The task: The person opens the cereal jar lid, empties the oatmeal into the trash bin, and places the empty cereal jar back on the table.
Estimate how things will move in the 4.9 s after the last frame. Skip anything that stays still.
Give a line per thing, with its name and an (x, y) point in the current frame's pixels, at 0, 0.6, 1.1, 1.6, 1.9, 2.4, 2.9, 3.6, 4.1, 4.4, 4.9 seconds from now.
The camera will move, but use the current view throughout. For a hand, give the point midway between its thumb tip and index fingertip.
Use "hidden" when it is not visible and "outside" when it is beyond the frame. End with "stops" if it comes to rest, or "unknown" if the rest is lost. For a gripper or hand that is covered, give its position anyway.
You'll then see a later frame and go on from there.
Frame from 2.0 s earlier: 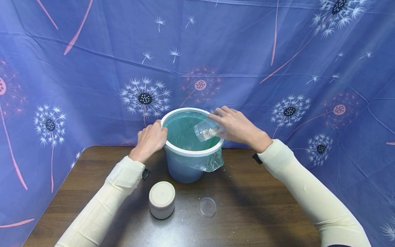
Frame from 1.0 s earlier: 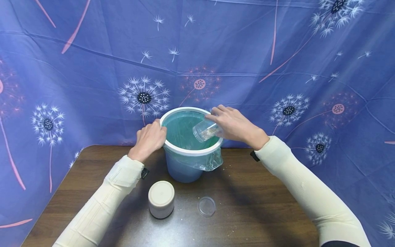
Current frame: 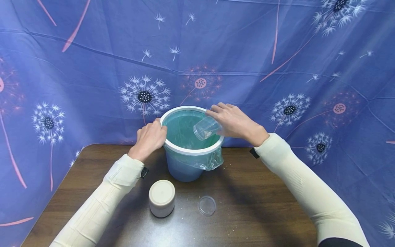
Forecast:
small clear plastic jar: (208, 127) (207, 128) (204, 121) (203, 122) (204, 123) (205, 123) (205, 121) (206, 119) (208, 117) (210, 114) (212, 114)
right hand: (215, 124) (212, 125) (211, 119) (211, 122) (211, 124) (211, 124) (209, 121) (210, 120) (212, 117) (216, 115) (218, 115)

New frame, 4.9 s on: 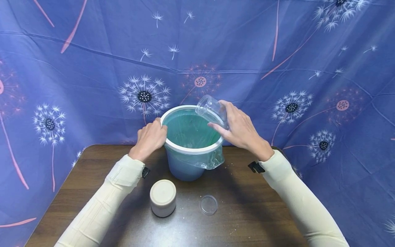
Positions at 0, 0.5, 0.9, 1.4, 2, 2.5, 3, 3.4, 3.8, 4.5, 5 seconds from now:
small clear plastic jar: (212, 113) (217, 115) (223, 116) (228, 120) (236, 125) (241, 130) (245, 137) (247, 146) (248, 155) (248, 164) (247, 169)
right hand: (218, 114) (224, 116) (228, 117) (232, 121) (238, 126) (242, 131) (247, 137) (250, 146) (251, 154) (250, 164) (249, 168)

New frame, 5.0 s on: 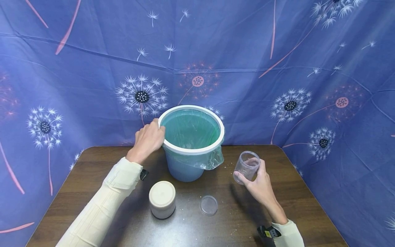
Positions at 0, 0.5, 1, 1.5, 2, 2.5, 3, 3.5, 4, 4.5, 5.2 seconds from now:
small clear plastic jar: (246, 168) (247, 175) (246, 178) (245, 181) (245, 183) stops
right hand: (249, 168) (249, 175) (248, 177) (247, 181) (247, 182) (247, 183) (247, 183) (247, 183) (250, 184) (258, 179) (246, 169)

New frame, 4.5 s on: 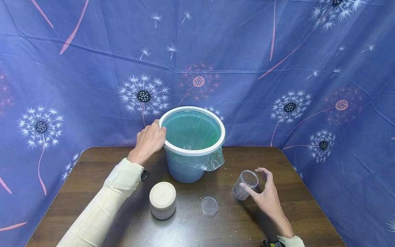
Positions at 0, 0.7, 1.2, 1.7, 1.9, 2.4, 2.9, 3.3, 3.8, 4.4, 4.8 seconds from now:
wide clear oatmeal jar: (163, 206) (163, 206) (163, 206) (163, 206) (163, 206) (162, 201) (163, 201) (163, 202) (164, 198) (166, 196) (169, 194)
right hand: (256, 179) (243, 168) (206, 179) (180, 190) (174, 194) (165, 199) (160, 201) (160, 201) (161, 200) (164, 198) (167, 198)

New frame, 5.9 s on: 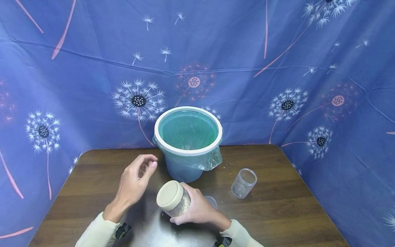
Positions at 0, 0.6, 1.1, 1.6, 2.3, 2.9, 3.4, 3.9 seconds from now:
left hand: (158, 162) (181, 199) (181, 197) (181, 197) (179, 186) (183, 184) (185, 195) (183, 190)
right hand: (173, 206) (170, 212) (167, 211) (167, 212) (168, 204) (170, 199) (170, 205) (169, 201)

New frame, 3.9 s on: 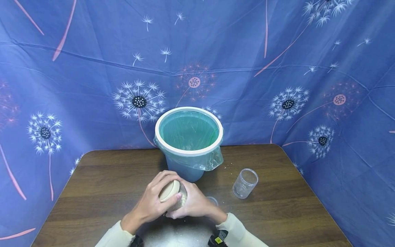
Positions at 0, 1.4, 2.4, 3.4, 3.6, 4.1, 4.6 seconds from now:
wide clear oatmeal jar: (176, 197) (176, 197) (178, 196) (191, 193) (194, 192) (199, 190) (201, 189)
beige jar lid: (169, 191) (169, 189) (170, 193) (156, 198) (156, 201) (154, 205) (153, 205)
left hand: (184, 190) (181, 182) (179, 189) (162, 196) (163, 203) (162, 205) (162, 208)
right hand: (170, 201) (172, 200) (174, 201) (190, 199) (194, 198) (197, 195) (199, 194)

